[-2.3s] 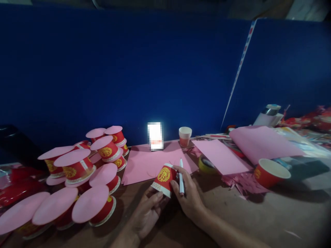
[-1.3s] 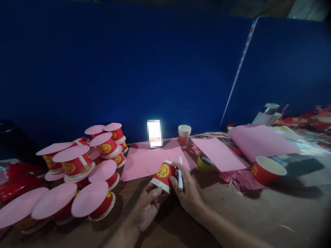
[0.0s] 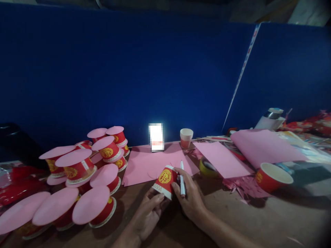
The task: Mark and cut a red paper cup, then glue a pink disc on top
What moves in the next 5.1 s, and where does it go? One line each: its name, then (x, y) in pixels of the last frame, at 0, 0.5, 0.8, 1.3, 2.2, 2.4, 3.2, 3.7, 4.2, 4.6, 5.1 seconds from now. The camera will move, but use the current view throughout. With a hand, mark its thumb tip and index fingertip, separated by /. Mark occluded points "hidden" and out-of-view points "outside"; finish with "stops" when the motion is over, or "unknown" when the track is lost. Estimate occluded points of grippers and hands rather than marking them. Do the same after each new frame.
white marker pen: (182, 180) (182, 179) (181, 179) (181, 179) (181, 180) (180, 180) (188, 196) (184, 194) stops
left hand: (164, 194)/(164, 178) (164, 193)/(164, 179) (164, 193)/(164, 179) (163, 194)/(163, 181) (166, 197)/(167, 184) (167, 197)/(167, 182) (169, 194)/(167, 183) (169, 193)/(166, 186) unknown
right hand: (176, 183)/(175, 170) (175, 183)/(175, 170) (175, 183)/(174, 170) (175, 183)/(174, 170) (174, 184)/(173, 170) (174, 184)/(173, 171) (180, 194)/(173, 185) (176, 193)/(173, 192) stops

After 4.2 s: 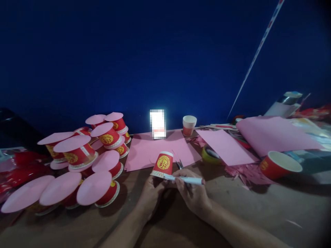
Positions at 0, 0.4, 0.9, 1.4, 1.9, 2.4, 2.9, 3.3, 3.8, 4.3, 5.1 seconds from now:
white marker pen: (185, 180) (184, 179) (184, 178) (185, 177) (186, 177) (185, 177) (185, 176) stops

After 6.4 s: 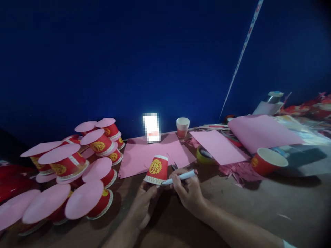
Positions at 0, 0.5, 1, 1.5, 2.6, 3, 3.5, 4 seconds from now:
white marker pen: (179, 178) (181, 176) (181, 175) (179, 177) (180, 166) (180, 165) (179, 166) (177, 167)
left hand: (162, 184)/(158, 168) (162, 184)/(157, 167) (161, 184)/(157, 168) (159, 184)/(157, 169) (160, 185)/(159, 168) (166, 188)/(166, 172) stops
right hand: (173, 175)/(171, 183) (175, 173)/(172, 179) (175, 173)/(173, 179) (175, 173)/(172, 181) (170, 174)/(173, 158) (171, 172)/(173, 156) (170, 173)/(172, 156) (169, 174)/(170, 157)

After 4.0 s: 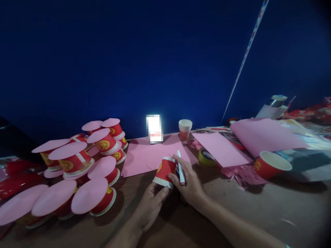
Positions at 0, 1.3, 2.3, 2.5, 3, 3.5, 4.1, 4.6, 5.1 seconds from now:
white marker pen: (180, 167) (180, 183) (180, 181) (181, 181) (182, 180) (181, 179) (181, 178) stops
right hand: (172, 174)/(173, 157) (172, 182)/(170, 184) (173, 179)/(171, 185) (174, 178)/(172, 184) (175, 177)/(173, 183) (175, 178)/(173, 183) (175, 176)/(173, 182) (176, 175)/(173, 179) (176, 175)/(173, 180)

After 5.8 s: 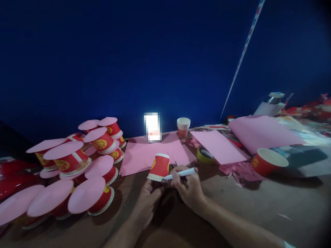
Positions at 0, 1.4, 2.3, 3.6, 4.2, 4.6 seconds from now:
white marker pen: (180, 174) (181, 173) (181, 173) (182, 172) (186, 170) (182, 166)
left hand: (167, 188)/(164, 168) (165, 185)/(161, 166) (164, 185)/(161, 167) (163, 184)/(159, 166) (161, 183)/(157, 166) (156, 184)/(155, 168)
right hand: (174, 172)/(173, 180) (175, 171)/(174, 179) (175, 171)/(174, 179) (176, 170)/(175, 177) (179, 167)/(176, 170) (175, 167)/(174, 156)

